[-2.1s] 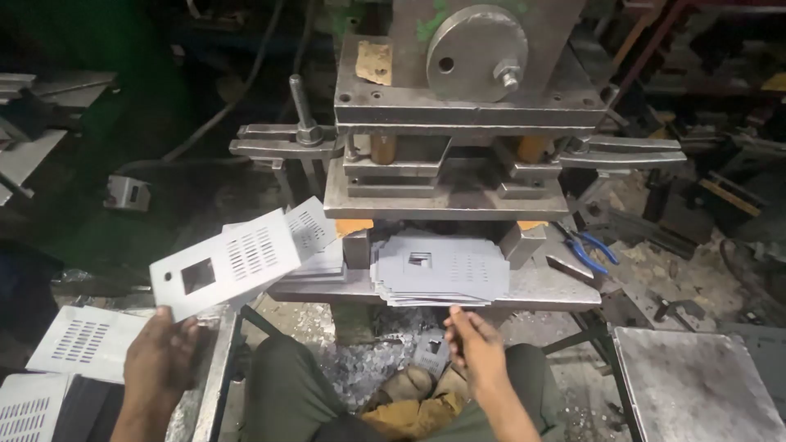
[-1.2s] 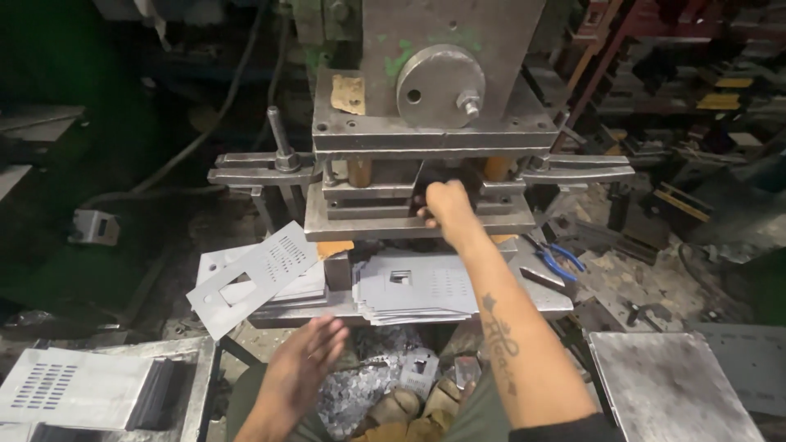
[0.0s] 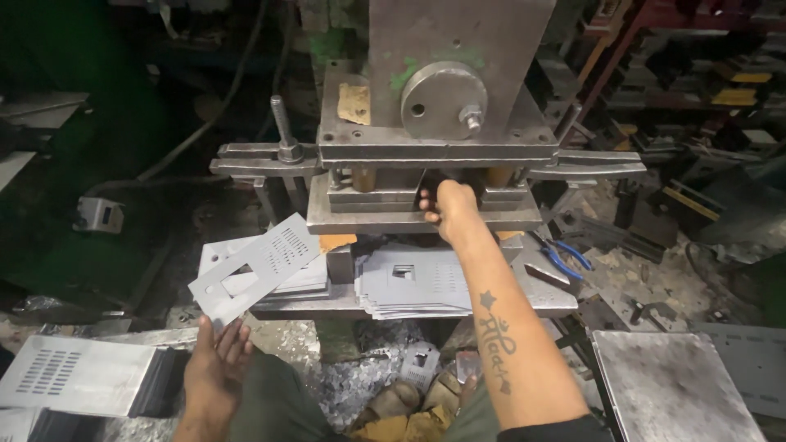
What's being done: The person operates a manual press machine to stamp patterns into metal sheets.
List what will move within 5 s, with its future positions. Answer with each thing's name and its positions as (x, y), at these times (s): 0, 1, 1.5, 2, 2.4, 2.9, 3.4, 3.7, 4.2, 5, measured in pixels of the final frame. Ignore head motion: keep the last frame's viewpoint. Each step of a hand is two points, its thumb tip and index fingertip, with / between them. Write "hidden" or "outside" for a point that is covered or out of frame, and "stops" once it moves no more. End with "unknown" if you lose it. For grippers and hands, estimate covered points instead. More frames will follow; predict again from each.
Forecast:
slotted metal sheet: (442, 184) (417, 278) (417, 278) (417, 278) (417, 278) (417, 278) hidden hidden hidden hidden
slotted metal sheet: (257, 271) (386, 241) (441, 175) (444, 178) (443, 177) (442, 180) (431, 268) (427, 277) (419, 276) (419, 276)
slotted metal sheet: hidden (258, 264) (258, 264) (258, 264) (258, 265) (247, 277) (248, 285) (263, 276) (243, 278) (450, 181)
left hand: (201, 319)/(230, 322) (308, 268)/(321, 265) (349, 246)/(365, 241) (214, 275)/(226, 263) (190, 243)/(176, 241) (198, 310)/(205, 314) (179, 329)/(196, 334) (186, 297)/(206, 315) (156, 300)/(175, 303) (309, 293)/(332, 293)
right hand: (442, 192)/(433, 186) (434, 295)/(425, 307) (433, 178)/(423, 178) (443, 192)/(434, 185) (438, 182)/(429, 190) (442, 187)/(431, 178) (461, 294)/(455, 298) (451, 296)/(442, 307) (431, 318)/(422, 332) (437, 189)/(430, 186)

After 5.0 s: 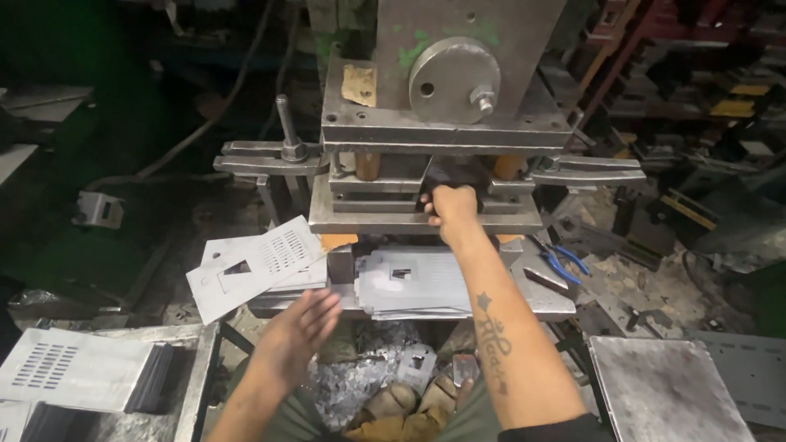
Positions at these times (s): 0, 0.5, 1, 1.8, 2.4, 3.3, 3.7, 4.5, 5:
slotted metal sheet: (450, 183) (450, 181) (447, 182) (425, 275) (414, 276) (414, 276) (414, 276) (414, 276) hidden
slotted metal sheet: (255, 269) (255, 269) (250, 268) (236, 261) (435, 201) (446, 171) (448, 178) (442, 181) (426, 263)
slotted metal sheet: hidden hidden hidden hidden (256, 262) (256, 262) (256, 262) (243, 276) (212, 296)
left hand: (305, 292)/(328, 293) (186, 347)/(206, 346) (192, 310)/(204, 309) (173, 315)/(191, 309) (366, 217)/(382, 216) (235, 330)/(251, 326) (193, 330)/(207, 328) (198, 314)/(208, 320) (157, 336)/(180, 339)
right hand: (435, 191)/(429, 188) (444, 194)/(440, 187) (445, 194)/(439, 187) (451, 299)/(447, 300) (434, 230)/(425, 221) (438, 185)/(428, 194) (441, 197)/(433, 192) (442, 193)/(433, 186) (451, 289)/(447, 293)

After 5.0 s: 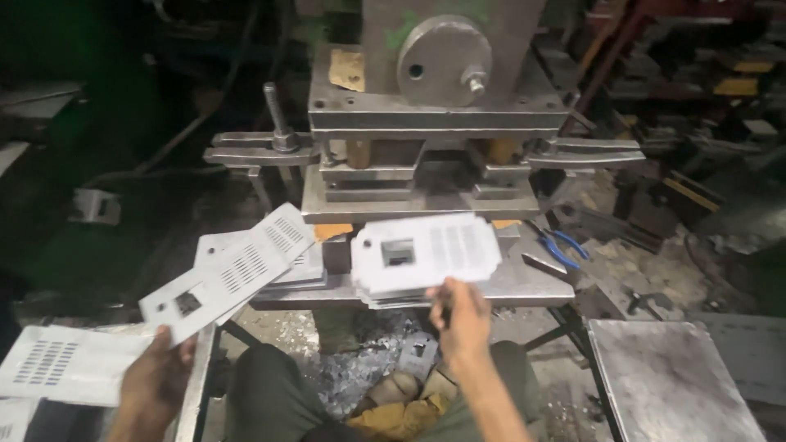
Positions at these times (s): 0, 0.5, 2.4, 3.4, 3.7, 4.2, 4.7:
slotted metal sheet: (425, 254) (414, 265) (414, 265) (414, 265) (414, 265) (414, 265) hidden
slotted metal sheet: (214, 290) (313, 246) (452, 164) (445, 169) (443, 168) (445, 166) (429, 262)
slotted metal sheet: (280, 239) (280, 239) (280, 239) (280, 239) (251, 265) (253, 263) (199, 299)
left hand: (162, 330)/(185, 333) (239, 278)/(254, 277) unknown
right hand: (451, 279)/(447, 284) (435, 298)/(424, 300) (451, 179)/(446, 167) (436, 182)/(431, 178) (434, 182)/(430, 178) (439, 177)/(432, 170) (456, 285)/(453, 289)

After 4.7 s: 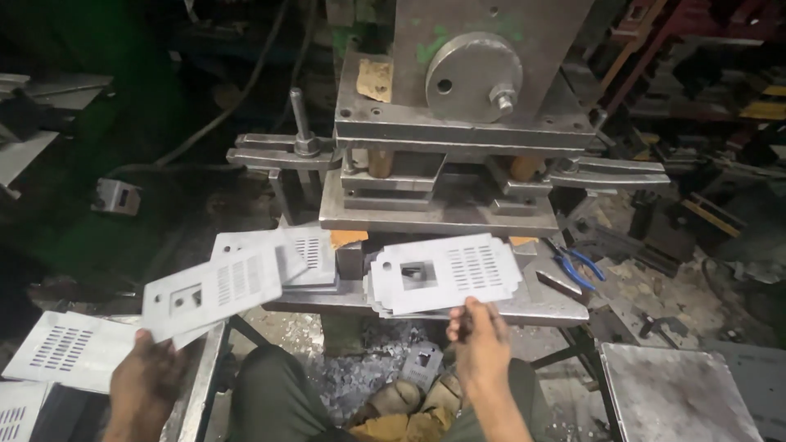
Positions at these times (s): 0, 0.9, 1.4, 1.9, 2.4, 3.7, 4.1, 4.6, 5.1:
slotted metal sheet: (445, 273) (429, 279) (429, 279) (429, 279) (429, 279) hidden hidden hidden hidden
slotted metal sheet: (212, 293) (444, 233) (468, 180) (469, 181) (468, 180) (449, 263) (435, 285) stops
slotted metal sheet: (282, 254) (282, 254) (282, 254) (282, 254) (282, 254) (222, 290) (372, 258) (478, 195) (466, 183)
left hand: (142, 331)/(167, 335) (364, 240)/(383, 245) (339, 306)/(355, 306) (222, 356)/(232, 352) (265, 335)/(274, 331) (167, 341)/(182, 334) (285, 280)/(299, 274) (375, 228)/(395, 230) (228, 258)/(236, 256)
right hand: (472, 298)/(469, 301) (451, 270)/(440, 265) (456, 190)/(445, 188) (471, 196)/(463, 195) (462, 197)/(454, 194) (470, 294)/(466, 295) (455, 310)/(447, 327) (456, 204)/(444, 204) (463, 196)/(454, 189)

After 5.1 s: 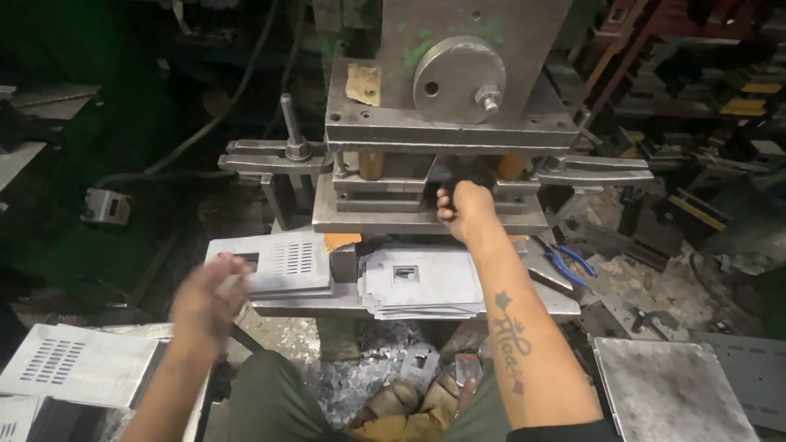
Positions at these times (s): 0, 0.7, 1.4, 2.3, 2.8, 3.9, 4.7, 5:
slotted metal sheet: (457, 179) (458, 183) (434, 225) (425, 279) (425, 279) (425, 279) hidden hidden
slotted metal sheet: (269, 264) (267, 269) (267, 273) (300, 260) (439, 196) (458, 178) (437, 239) (432, 277)
slotted metal sheet: hidden (241, 255) (241, 255) (241, 255) (241, 255) (241, 255) (227, 289) (292, 259)
left hand: (223, 260)/(230, 259) (208, 292)/(209, 302) (201, 309)/(212, 312) (228, 300)/(245, 297) (358, 227)/(380, 236) (212, 321)/(238, 320) (157, 329)/(170, 331) (210, 287)/(227, 283)
right hand: (455, 193)/(446, 186) (455, 196)/(446, 191) (458, 247)/(453, 251) (438, 308)/(426, 318) (449, 198)/(444, 197) (448, 192)/(442, 192) (455, 270)/(454, 274) (449, 303)/(445, 313)

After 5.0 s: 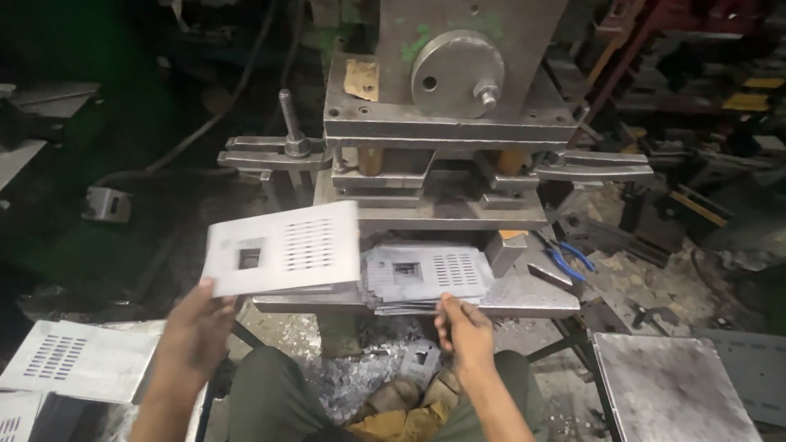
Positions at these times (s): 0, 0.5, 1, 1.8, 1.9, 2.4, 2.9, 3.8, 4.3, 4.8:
slotted metal sheet: (282, 250) (436, 193) (454, 170) (452, 174) (453, 174) (428, 201) (421, 273) stops
slotted metal sheet: (266, 255) (266, 255) (266, 255) (265, 260) (264, 262) (252, 276) (328, 251) (449, 209) (451, 169) (453, 175)
left hand: (206, 284)/(223, 280) (362, 209)/(375, 216) (263, 280)/(278, 279) (200, 271)/(188, 284) (202, 285)/(197, 298) (196, 321)/(207, 321) (249, 287)/(263, 287) (376, 226)/(382, 222) (341, 267)/(353, 263) (237, 277)/(245, 275)
right hand: (445, 299)/(441, 309) (439, 221)/(427, 216) (444, 182)/(436, 189) (451, 189)/(444, 183) (451, 190)/(444, 183) (454, 213)/(452, 215) (451, 298)/(442, 311) (439, 227)/(433, 229) (444, 188)/(435, 187) (448, 189)/(442, 187)

